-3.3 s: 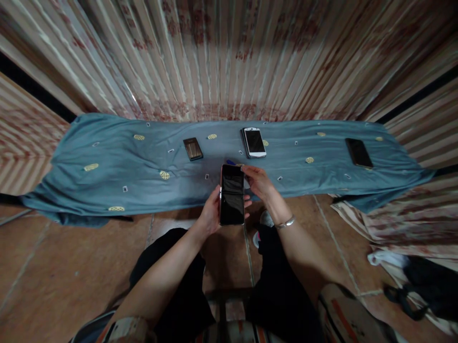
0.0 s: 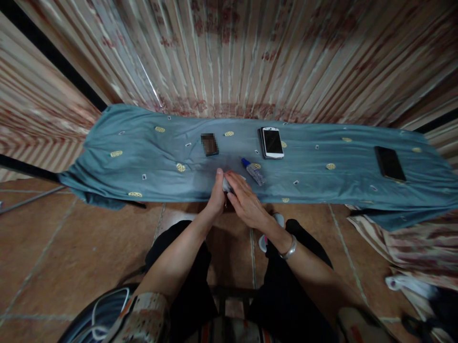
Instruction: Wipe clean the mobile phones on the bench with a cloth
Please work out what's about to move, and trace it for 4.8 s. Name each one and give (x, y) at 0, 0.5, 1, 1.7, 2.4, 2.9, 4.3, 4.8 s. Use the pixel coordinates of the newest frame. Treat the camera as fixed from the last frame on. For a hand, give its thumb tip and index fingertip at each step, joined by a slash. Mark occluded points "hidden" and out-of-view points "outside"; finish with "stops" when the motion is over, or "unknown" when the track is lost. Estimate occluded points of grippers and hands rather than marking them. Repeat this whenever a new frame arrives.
flip phone with checkered case: (227, 193) (230, 193) (233, 192) (226, 193) (219, 180) stops
small white wiping cloth: (227, 184) (235, 182) (237, 179) (226, 181) (221, 190) (230, 184) (231, 184) (226, 185)
left hand: (218, 169)/(235, 169) (216, 168)/(232, 169) (217, 166)/(234, 169) (216, 168)/(235, 170) (202, 165)/(220, 166) stops
right hand: (229, 195)/(222, 175) (237, 186)/(229, 175) (241, 183)/(231, 172) (234, 191)/(222, 177) (228, 202)/(216, 187) (237, 194)/(225, 182) (237, 194)/(226, 180) (226, 201)/(216, 184)

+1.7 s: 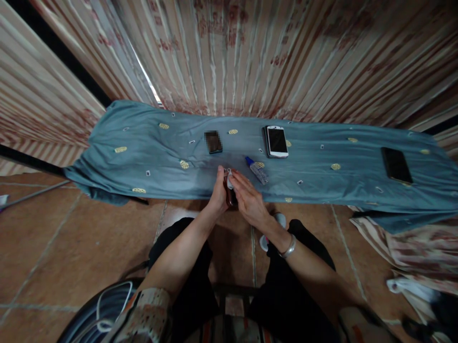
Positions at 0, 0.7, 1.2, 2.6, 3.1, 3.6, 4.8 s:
flip phone with checkered case: (230, 191) (223, 178) (223, 180) (223, 180) (221, 181) (225, 185) (232, 188)
small white wiping cloth: (230, 179) (225, 188) (233, 182) (234, 182) (230, 183) (227, 180) (236, 173)
left hand: (220, 165)/(239, 168) (205, 163)/(224, 164) (204, 159)/(224, 163) (205, 159)/(224, 162) (205, 161)/(225, 164) (218, 166)/(236, 166) (235, 174)/(232, 173)
right hand: (237, 190)/(225, 175) (232, 200)/(220, 185) (241, 192)/(229, 180) (240, 193)/(230, 178) (229, 199)/(220, 182) (230, 194)/(221, 176) (236, 177)/(227, 170)

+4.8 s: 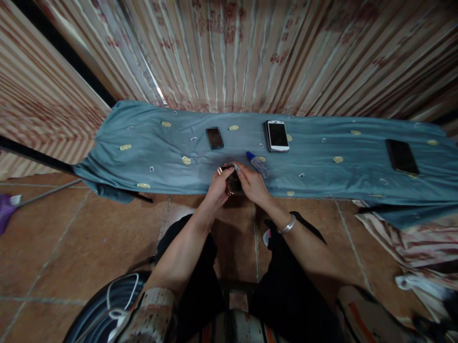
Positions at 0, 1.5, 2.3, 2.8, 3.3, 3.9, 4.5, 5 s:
flip phone with checkered case: (233, 181) (239, 167) (254, 185) (248, 180) (240, 172) (235, 170) (225, 163) (224, 161)
small white wiping cloth: (237, 167) hidden (249, 166) (250, 162) (257, 162) (248, 164) (236, 181) (238, 182)
left hand: (236, 167)/(233, 167) (226, 155)/(232, 160) (244, 176)/(260, 179) (238, 168)/(252, 168) (228, 164)/(244, 163) (223, 163)/(232, 158) (213, 158)/(224, 153) (211, 156)/(226, 153)
right hand: (236, 171)/(228, 164) (251, 160)/(247, 160) (253, 167)/(247, 165) (251, 165)/(247, 162) (253, 164)/(247, 160) (245, 170)/(240, 157) (237, 178)/(229, 173) (237, 176)/(230, 173)

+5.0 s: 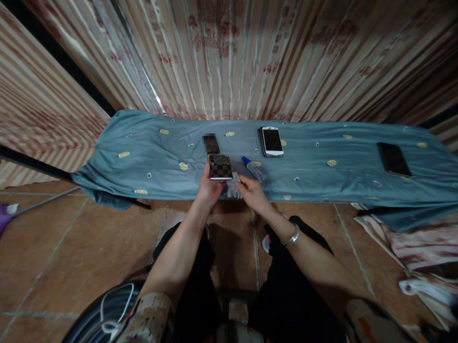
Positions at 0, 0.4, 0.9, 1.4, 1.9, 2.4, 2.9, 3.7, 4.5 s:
flip phone with checkered case: (220, 167) (219, 167) (220, 170) (227, 172) (229, 177) (228, 174) (228, 174) (231, 171) (236, 186)
small white wiping cloth: (234, 187) (232, 180) (235, 183) (224, 179) (229, 173) (233, 172) (233, 173) (224, 179) (234, 172)
left hand: (208, 162)/(222, 159) (209, 162)/(219, 157) (214, 163)/(216, 156) (217, 166)/(227, 162) (223, 169)/(235, 162) (217, 166)/(232, 163) (215, 165)/(231, 163) (215, 165)/(235, 164) (228, 169)/(244, 170)
right hand: (233, 181)/(227, 178) (235, 185)/(226, 172) (238, 179)/(229, 173) (230, 192)/(219, 174) (228, 186)/(225, 167) (233, 182)/(230, 167) (231, 185)/(228, 170) (227, 189)/(219, 180) (240, 175)/(231, 164)

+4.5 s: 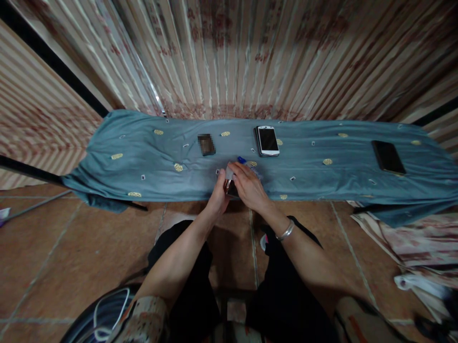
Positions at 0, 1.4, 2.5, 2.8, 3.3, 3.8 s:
flip phone with checkered case: (231, 187) (223, 166) (224, 169) (218, 168) (223, 171) (229, 174)
left hand: (223, 170)/(239, 170) (214, 156)/(221, 154) (221, 162)/(224, 162) (218, 161)/(221, 163) (222, 163)/(225, 164) (229, 164)/(233, 168)
right hand: (235, 176)/(226, 165) (232, 172)/(228, 163) (232, 176)/(230, 162) (223, 182)/(223, 164) (226, 179)/(223, 163) (233, 175)/(227, 158)

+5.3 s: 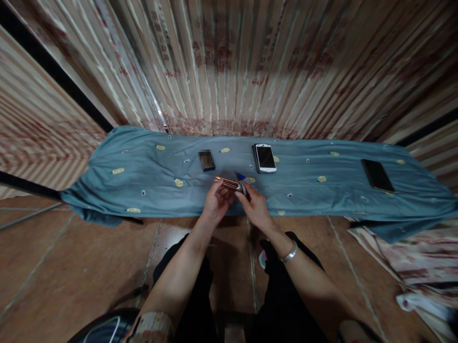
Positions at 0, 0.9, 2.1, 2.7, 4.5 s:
flip phone with checkered case: (230, 184) (239, 186) (251, 178) (260, 176) (272, 160)
small white wiping cloth: (243, 189) (250, 183) (262, 200) (264, 199) (279, 177)
left hand: (223, 179)/(225, 183) (237, 187)/(236, 186) (238, 175)/(249, 178) (247, 171)/(261, 178) (266, 166)/(265, 159)
right hand: (237, 192)/(235, 181) (249, 188)/(245, 173) (262, 189)/(257, 194) (263, 188)/(263, 191) (278, 165)/(280, 170)

